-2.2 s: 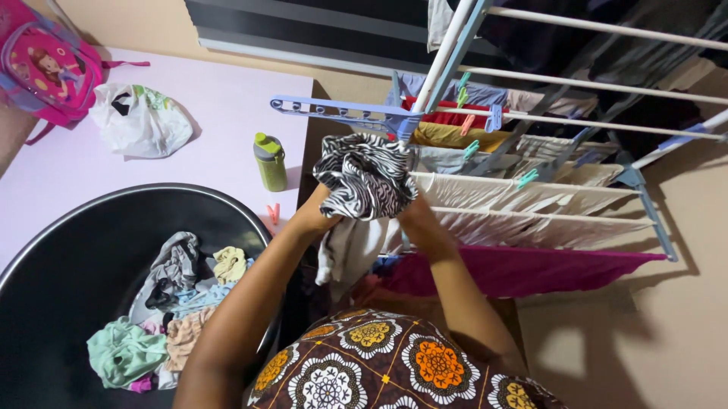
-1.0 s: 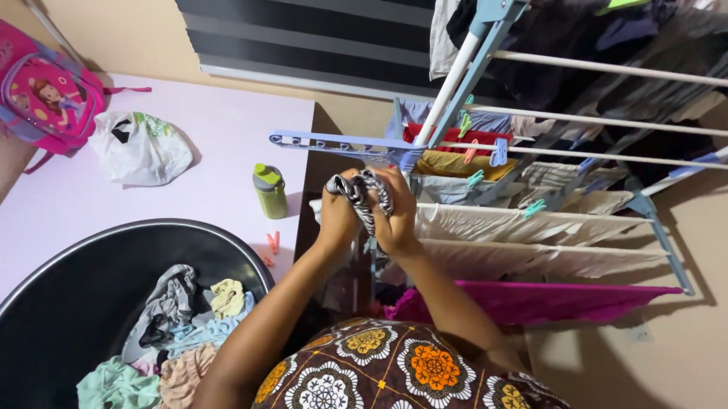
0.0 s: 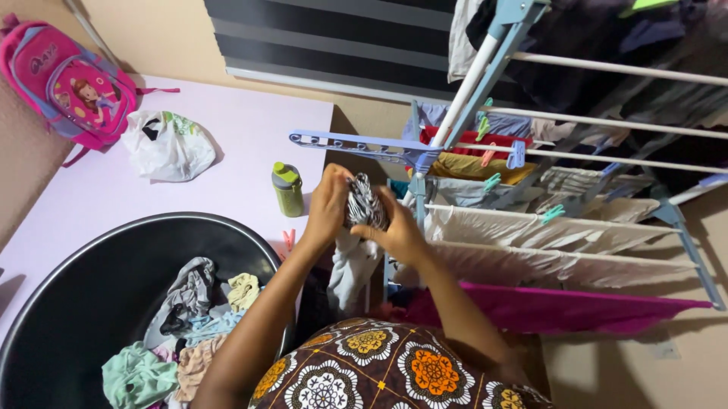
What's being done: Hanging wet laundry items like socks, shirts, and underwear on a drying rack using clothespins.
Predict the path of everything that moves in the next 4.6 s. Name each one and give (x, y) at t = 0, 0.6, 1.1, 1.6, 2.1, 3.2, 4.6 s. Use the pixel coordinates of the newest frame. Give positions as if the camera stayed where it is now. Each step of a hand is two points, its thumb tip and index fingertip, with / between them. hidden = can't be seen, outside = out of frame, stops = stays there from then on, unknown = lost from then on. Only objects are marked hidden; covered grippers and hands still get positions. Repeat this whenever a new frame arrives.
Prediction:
grey leggings with zebra-print waistband: (358, 233) (363, 164) (357, 111) (359, 168) (348, 171) (361, 170) (330, 167)
left hand: (346, 180)/(347, 185) (316, 142)/(306, 150) (309, 76)/(314, 65) (346, 149)/(343, 153) (373, 167)/(372, 163) (326, 111)/(328, 117) (275, 138)/(274, 135)
right hand: (353, 230)/(365, 191) (450, 100)/(444, 120) (415, 73)/(422, 45) (399, 161)/(402, 156) (401, 163)/(402, 167) (409, 159)/(420, 164) (357, 168)/(348, 165)

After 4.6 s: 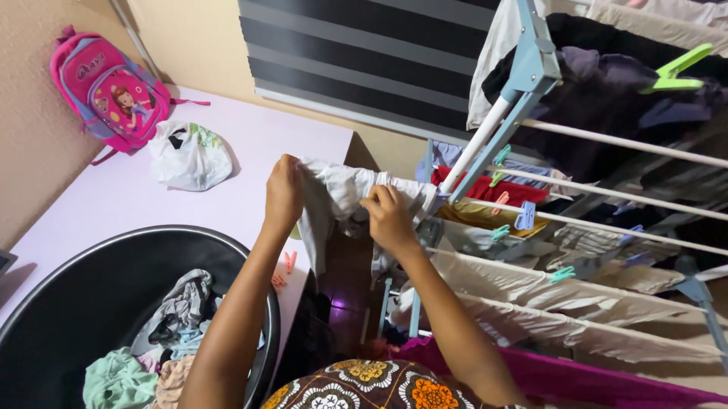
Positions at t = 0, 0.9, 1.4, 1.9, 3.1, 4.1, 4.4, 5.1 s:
grey leggings with zebra-print waistband: (347, 199) (351, 202) (345, 194) (346, 196) (367, 218) stops
left hand: (296, 167)/(295, 164) (311, 161)/(304, 159) (306, 157)/(299, 158) (304, 151)/(292, 144) (235, 227)/(231, 219) (133, 354)/(129, 354) (119, 362)/(114, 366) (161, 359)/(155, 353)
right hand: (373, 202)/(365, 199) (382, 165)/(383, 166) (383, 184)/(374, 165) (388, 176)/(382, 165) (394, 216)/(399, 193) (216, 344)/(214, 340) (202, 359)/(199, 356) (212, 335)/(206, 334)

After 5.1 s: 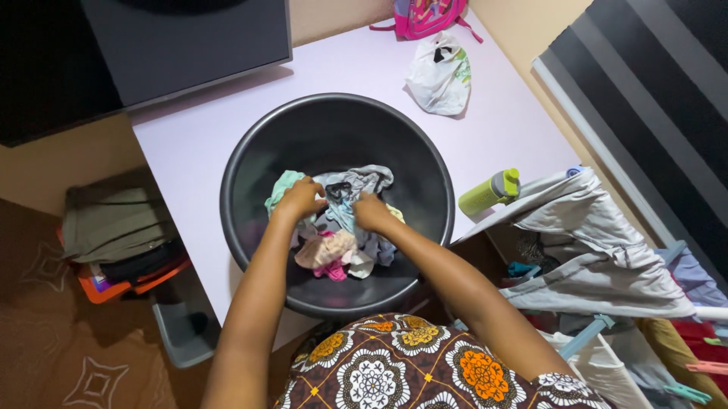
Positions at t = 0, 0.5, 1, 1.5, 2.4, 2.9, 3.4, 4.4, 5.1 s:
grey polka-dot underwear: (362, 182) (344, 185) (378, 187) (466, 242) outside outside outside outside outside
left hand: (324, 205)/(322, 197) (332, 184)/(328, 201) (379, 197)/(390, 184) (445, 216)/(463, 183) outside outside outside outside outside
right hand: (358, 218)/(353, 213) (375, 166)/(360, 167) (390, 217)/(390, 198) (482, 246)/(487, 240) outside outside outside outside outside

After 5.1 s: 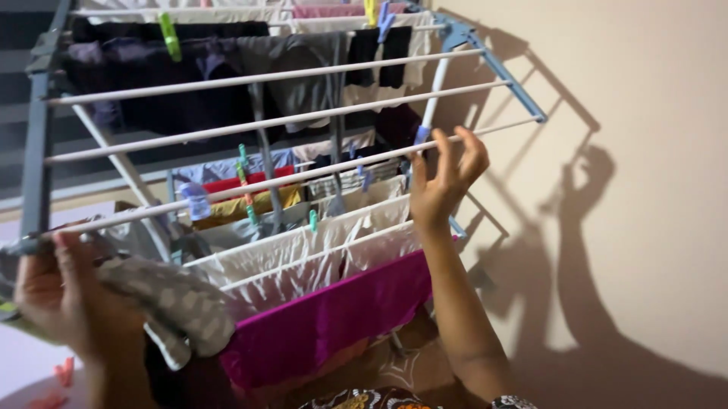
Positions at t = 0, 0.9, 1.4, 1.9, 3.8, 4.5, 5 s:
grey polka-dot underwear: (182, 304) (183, 289) (184, 280) (178, 332) (219, 32) (225, 95) (257, 107)
drying rack's folding top wing with white rails: (301, 117) (303, 76) (319, 105) (304, 126) stops
right hand: (411, 150)/(437, 133) (501, 88)/(539, 71) (508, 113)/(535, 90) (418, 164)/(432, 156) outside (295, 90)/(304, 52) (303, 82)/(296, 72)

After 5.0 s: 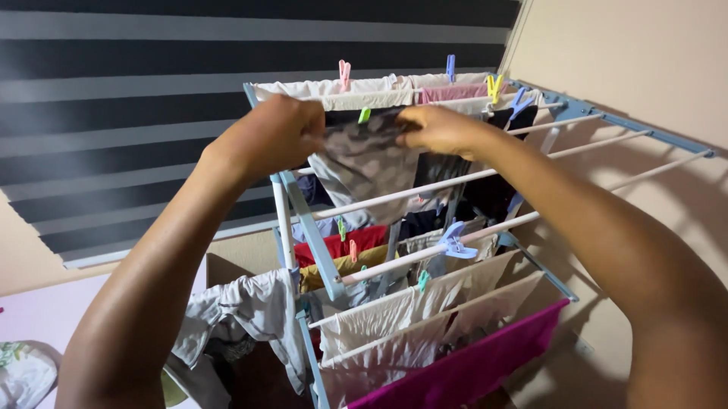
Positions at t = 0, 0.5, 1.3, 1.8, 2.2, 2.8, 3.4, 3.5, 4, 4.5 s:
grey polka-dot underwear: (364, 165) (363, 174) (315, 229) stops
left hand: (320, 143)/(315, 135) (314, 135)/(314, 137) (196, 229)/(187, 200) outside outside outside outside outside outside outside
right hand: (401, 143)/(392, 134) (412, 160)/(407, 150) (505, 216)/(506, 195) (527, 314)/(523, 310) (478, 367)/(471, 360) outside outside outside outside outside

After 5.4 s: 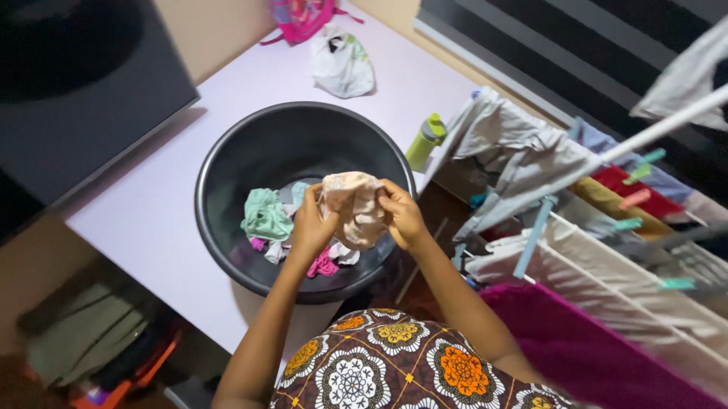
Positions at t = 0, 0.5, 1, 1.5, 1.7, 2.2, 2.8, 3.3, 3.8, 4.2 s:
peach underwear: (354, 208) (408, 226) (442, 272) (628, 334) outside outside outside outside outside outside
left hand: (339, 208)/(320, 186) (390, 234)/(386, 222) (410, 229)/(426, 235) (586, 327)/(590, 315) (645, 361)/(656, 354) outside outside outside outside outside
right hand: (377, 193)/(367, 187) (428, 217)/(407, 208) (486, 313)/(498, 322) (632, 366)/(642, 363) (708, 401)/outside outside outside outside outside outside

